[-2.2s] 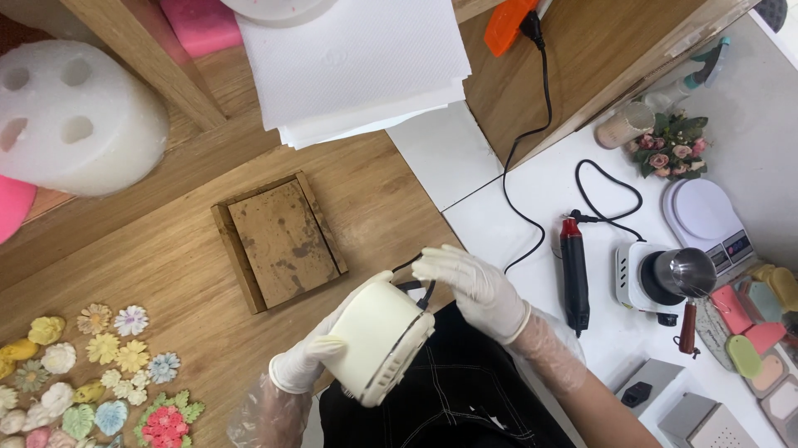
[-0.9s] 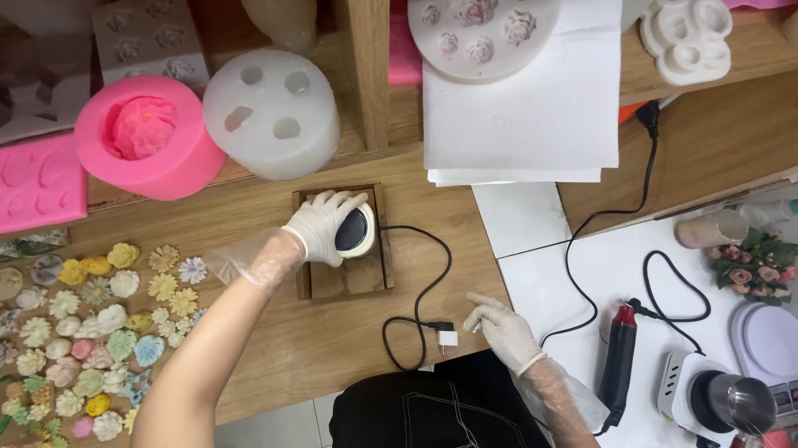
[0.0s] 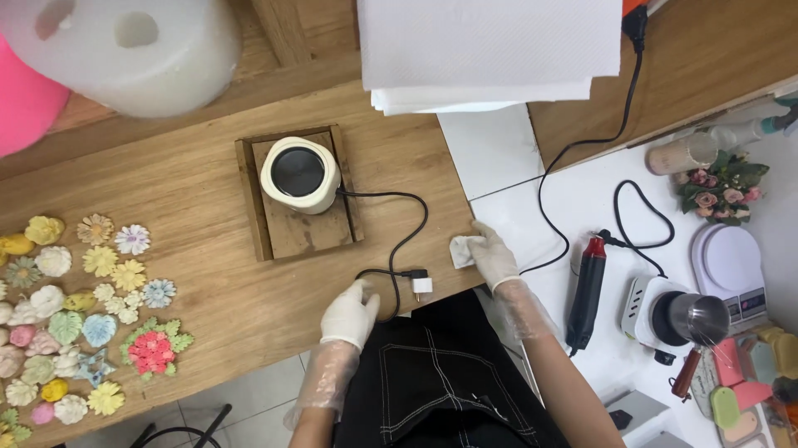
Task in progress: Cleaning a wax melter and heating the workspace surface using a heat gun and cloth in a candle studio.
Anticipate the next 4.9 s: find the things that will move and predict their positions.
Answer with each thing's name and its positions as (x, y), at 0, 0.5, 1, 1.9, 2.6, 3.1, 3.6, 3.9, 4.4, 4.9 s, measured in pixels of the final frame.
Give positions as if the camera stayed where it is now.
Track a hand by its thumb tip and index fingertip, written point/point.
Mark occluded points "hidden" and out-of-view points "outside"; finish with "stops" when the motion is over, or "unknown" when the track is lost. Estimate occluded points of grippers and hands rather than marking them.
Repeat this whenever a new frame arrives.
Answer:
black heat gun with red nozzle: (586, 294) (588, 291) (611, 289) (626, 282) (467, 256) (386, 243) (384, 234) (378, 233) (361, 237) (389, 240)
left hand: (378, 297)/(369, 285) (422, 303)/(413, 268) (448, 290)/(430, 270) (576, 404)/(536, 334) (375, 348)/(371, 338) (367, 305)/(357, 301) (361, 298)/(349, 286) (357, 303)/(345, 292) (347, 302)/(335, 292) (351, 303)/(339, 292)
right hand: (473, 241)/(472, 227) (589, 275)/(606, 266) (579, 322)/(625, 314) (632, 311)/(619, 284) (491, 293)/(473, 234) (399, 248)/(384, 221) (401, 243)/(382, 211) (397, 243)/(383, 208) (374, 247)/(361, 210) (399, 245)/(392, 214)

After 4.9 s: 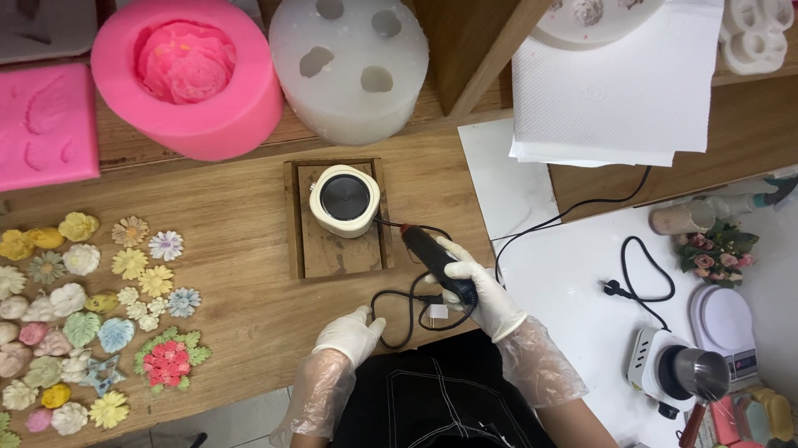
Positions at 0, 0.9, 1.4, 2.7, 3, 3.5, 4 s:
black heat gun with red nozzle: (436, 263) (445, 255) (451, 261) (469, 309) (474, 295) (446, 318) (441, 313)
left hand: (380, 320)/(364, 309) (425, 326)/(407, 316) (436, 315)/(428, 293) (337, 339)/(304, 331) (338, 338)/(314, 323) (340, 337)/(321, 319) (341, 340)/(314, 321)
right hand: (450, 268)/(436, 240) (467, 253)/(443, 231) (480, 261)/(453, 240) (487, 318)/(469, 283) (488, 303)/(472, 271) (461, 325)/(435, 295) (454, 319)/(433, 289)

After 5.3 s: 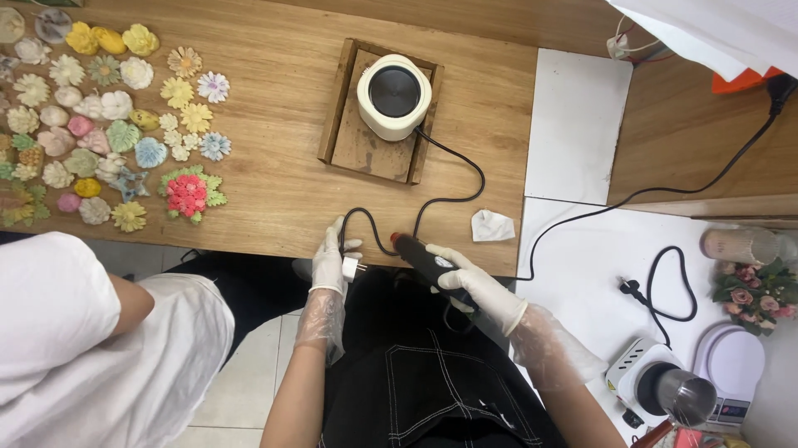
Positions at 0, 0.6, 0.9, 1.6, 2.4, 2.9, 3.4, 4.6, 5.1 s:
black heat gun with red nozzle: (431, 268) (397, 255) (407, 264) (459, 258) (600, 314) (630, 306) (612, 319) stops
crumpled white tissue: (493, 225) (493, 225) (493, 225) (493, 225) (493, 225) (493, 225) (480, 237) (418, 298) (425, 296)
left hand: (328, 227)/(343, 221) (324, 229)/(349, 222) (322, 229)/(349, 223) (320, 230)/(349, 226) (344, 238)/(347, 233) (349, 244)/(356, 245) (373, 280)/(374, 281) (418, 336)/(409, 285) (418, 336)/(410, 291)
right hand: (442, 288)/(422, 252) (408, 271)/(391, 237) (422, 276)/(400, 245) (489, 295)/(476, 244) (606, 331)/(610, 322) (616, 316)/(637, 308) (475, 234)/(480, 231) (442, 304)/(426, 293) (428, 296)/(417, 290)

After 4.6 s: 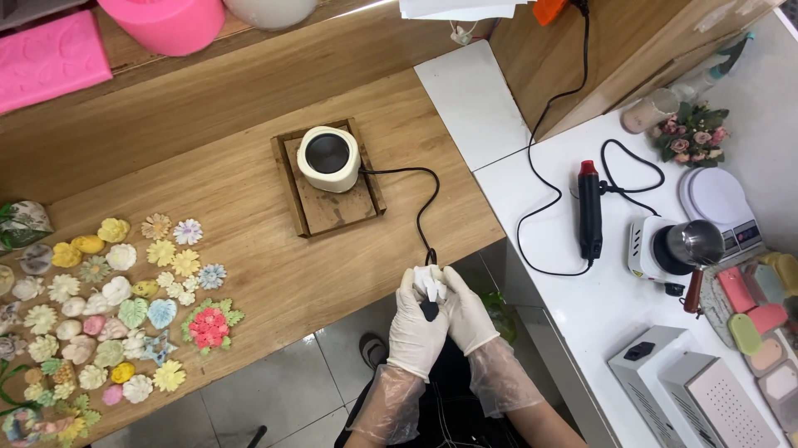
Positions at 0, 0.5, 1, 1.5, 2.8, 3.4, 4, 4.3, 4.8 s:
crumpled white tissue: (429, 281) (436, 281) (463, 251) (444, 205) (417, 222) (387, 211) (349, 200) (382, 177) (425, 169)
left hand: (444, 303)/(414, 270) (445, 304)/(418, 274) (445, 346)/(424, 317) (414, 375)/(389, 346) (436, 239)/(435, 259) (406, 275)/(398, 287) (387, 352)/(379, 358) (367, 316)/(364, 329) (407, 274)/(395, 283)
right hand: (449, 272)/(433, 274) (438, 279)/(427, 281) (471, 246)/(464, 240) (450, 199)/(441, 199) (419, 208)/(412, 214) (385, 199)/(380, 207) (344, 189)/(349, 194) (377, 164)/(382, 164) (416, 165)/(427, 127)

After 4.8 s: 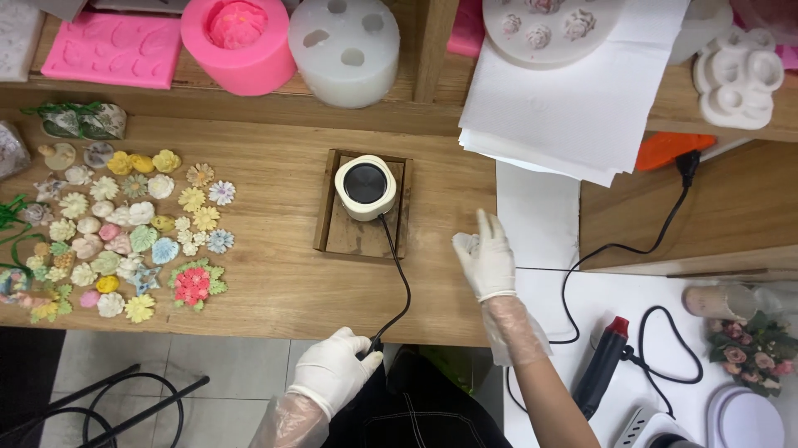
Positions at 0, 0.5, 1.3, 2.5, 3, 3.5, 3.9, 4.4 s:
cream wax melter with black plate and cord: (365, 188) (362, 197) (375, 201) (384, 186) (384, 186) (384, 186) (403, 188) (391, 176)
crumpled white tissue: (464, 245) (474, 243) (490, 240) stops
left hand: (381, 355)/(369, 352) (291, 337)/(285, 330) (328, 163)/(332, 152) (317, 167)/(336, 154) (350, 238)/(348, 234) (388, 182)/(377, 168) (418, 202)/(408, 171) (404, 225)/(413, 175)
right hand: (455, 240)/(485, 210) (391, 219)/(346, 154) (376, 234)/(376, 169) (505, 199)/(502, 193) (515, 190)/(513, 189) (474, 280)/(475, 272) (494, 287)/(493, 282) (448, 332)/(442, 323)

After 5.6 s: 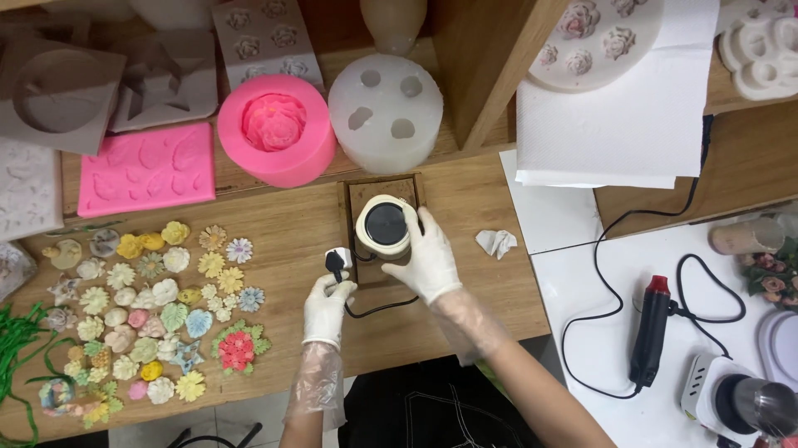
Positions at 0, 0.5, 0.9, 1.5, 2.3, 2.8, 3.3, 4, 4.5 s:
cream wax melter with black plate and cord: (387, 228) (385, 221) (389, 231) (400, 231) (399, 202) (398, 207) (399, 197) stops
left hand: (350, 284)/(348, 275) (336, 195)/(334, 183) (387, 173)/(382, 156) (415, 263)/(414, 196) (391, 211)/(381, 170) (375, 232)/(332, 207) (405, 213)/(390, 185) (396, 216)/(389, 171) (407, 218)/(396, 175)
right hand: (385, 268)/(408, 207) (379, 252)/(404, 188) (430, 215)/(457, 186) (424, 201)/(435, 195) (422, 235)/(428, 237) (415, 259)/(437, 222) (414, 268)/(413, 240) (405, 271)/(408, 243) (360, 257)/(381, 228)

